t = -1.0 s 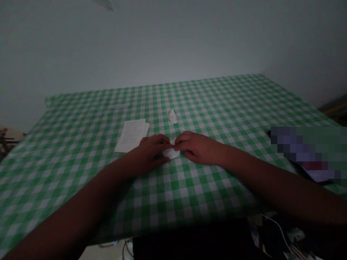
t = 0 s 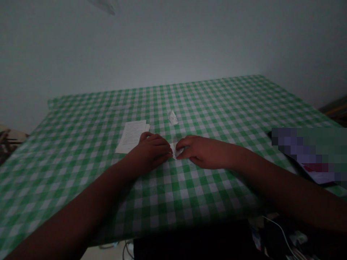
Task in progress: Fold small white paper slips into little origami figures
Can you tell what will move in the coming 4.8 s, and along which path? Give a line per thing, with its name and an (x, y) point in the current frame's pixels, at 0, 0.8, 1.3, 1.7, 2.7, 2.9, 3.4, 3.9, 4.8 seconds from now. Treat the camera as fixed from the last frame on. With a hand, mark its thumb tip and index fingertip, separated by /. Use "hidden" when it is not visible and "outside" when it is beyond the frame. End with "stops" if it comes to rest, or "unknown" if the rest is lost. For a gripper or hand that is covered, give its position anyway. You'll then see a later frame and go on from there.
left hand: (171, 156)/(172, 157) (173, 152)/(173, 153) (173, 151)/(172, 152) (174, 152)/(173, 152) (173, 157)/(172, 155) (173, 156)/(175, 154) (172, 157)/(175, 157) (174, 157)/(176, 155) (162, 150)/(172, 151)
right hand: (189, 157)/(176, 162) (189, 156)/(175, 162) (189, 159)/(175, 164) (189, 157)/(176, 162) (189, 157)/(176, 159) (188, 155)/(176, 154) (187, 155)/(176, 157) (175, 158)/(176, 156) (176, 159)/(175, 155)

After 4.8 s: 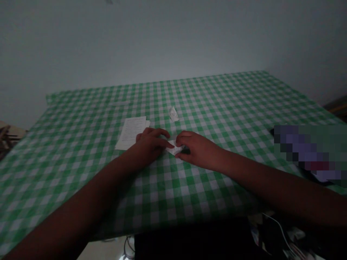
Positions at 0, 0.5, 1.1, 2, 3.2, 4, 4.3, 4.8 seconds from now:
white printed paper slip: (174, 148) (173, 147) (178, 153) (177, 153) (177, 155) stops
left hand: (162, 147)/(172, 148) (165, 156)/(175, 156) (177, 155)/(179, 149) (177, 155)/(179, 149) (170, 154)/(176, 150) (167, 158)/(177, 155) (167, 162)/(176, 156) (169, 161)/(176, 156)
right hand: (176, 156)/(176, 152) (183, 146)/(181, 145) (185, 148)/(185, 144) (182, 151)/(186, 147) (185, 139)/(183, 138) (181, 158)/(180, 155) (184, 154)/(179, 153) (189, 154)/(176, 157)

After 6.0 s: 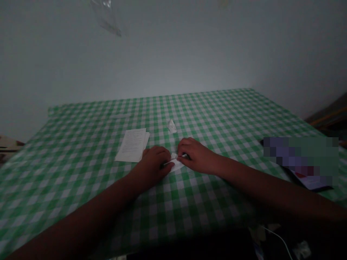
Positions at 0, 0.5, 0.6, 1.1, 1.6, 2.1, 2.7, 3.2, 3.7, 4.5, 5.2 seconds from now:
white printed paper slip: (176, 162) (175, 162) (175, 161) (174, 158) (175, 156) (176, 155) (176, 165) stops
left hand: (172, 165)/(169, 164) (171, 163)/(173, 158) (171, 163)/(173, 159) (172, 158)/(171, 156) (171, 157)/(171, 156) (171, 158)/(171, 157) (171, 165)/(177, 164) (169, 167)/(177, 162) stops
right hand: (178, 159)/(180, 159) (177, 158)/(178, 157) (176, 158)/(178, 157) (176, 155)/(176, 150) (177, 153)/(180, 148) (187, 147)/(185, 145) (179, 159)/(178, 161) (176, 166)/(177, 159) (172, 176)/(176, 159) (182, 153)/(184, 146) (181, 157)/(183, 148)

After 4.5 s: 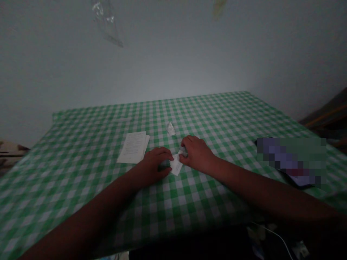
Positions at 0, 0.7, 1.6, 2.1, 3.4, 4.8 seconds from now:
left hand: (170, 168)/(174, 160) (170, 168)/(175, 160) (170, 168)/(177, 162) (171, 168)/(177, 161) (169, 164)/(175, 153) (172, 170)/(173, 160)
right hand: (181, 153)/(183, 147) (180, 158)/(182, 149) (184, 148)/(184, 144) (186, 147)/(189, 150) (175, 166)/(175, 166) (180, 166)/(175, 159)

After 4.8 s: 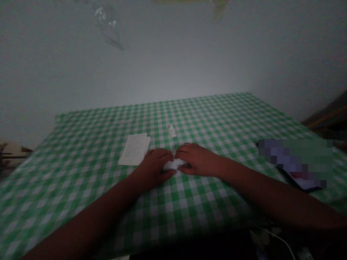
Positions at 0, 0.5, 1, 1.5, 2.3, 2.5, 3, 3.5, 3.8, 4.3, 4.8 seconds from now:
left hand: (173, 172)/(174, 162) (172, 165)/(174, 163) (170, 162)/(178, 158) (172, 163)/(176, 159) (167, 161)/(174, 157) (166, 163)/(174, 159) stops
right hand: (181, 169)/(176, 161) (178, 162)/(179, 163) (178, 157)/(180, 157) (179, 157)/(177, 158) (180, 174)/(170, 162) (180, 177)/(169, 163) (181, 178)/(169, 165) (182, 180)/(169, 168) (180, 179)/(168, 163) (179, 183)/(169, 163) (178, 186)/(168, 166)

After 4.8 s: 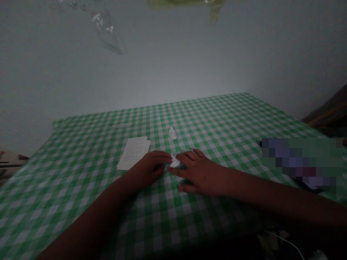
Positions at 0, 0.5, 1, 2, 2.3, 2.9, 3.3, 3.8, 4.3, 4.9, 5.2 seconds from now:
left hand: (165, 167)/(174, 163) (167, 168)/(175, 164) (166, 168)/(174, 165) (169, 169)/(174, 164) (169, 170)/(173, 164) (170, 170)/(174, 164) (170, 170)/(174, 165) (173, 172)/(174, 164) (172, 170)/(175, 162) (169, 166)/(172, 165) (174, 163)/(174, 163)
right hand: (181, 191)/(169, 170) (179, 191)/(169, 168) (181, 176)/(172, 168) (183, 177)/(172, 169) (184, 174)/(174, 167) (189, 169)/(180, 162) (193, 160)/(190, 157) (186, 164)/(181, 159) (180, 164)/(178, 161) (178, 163)/(178, 163) (178, 162)/(178, 161)

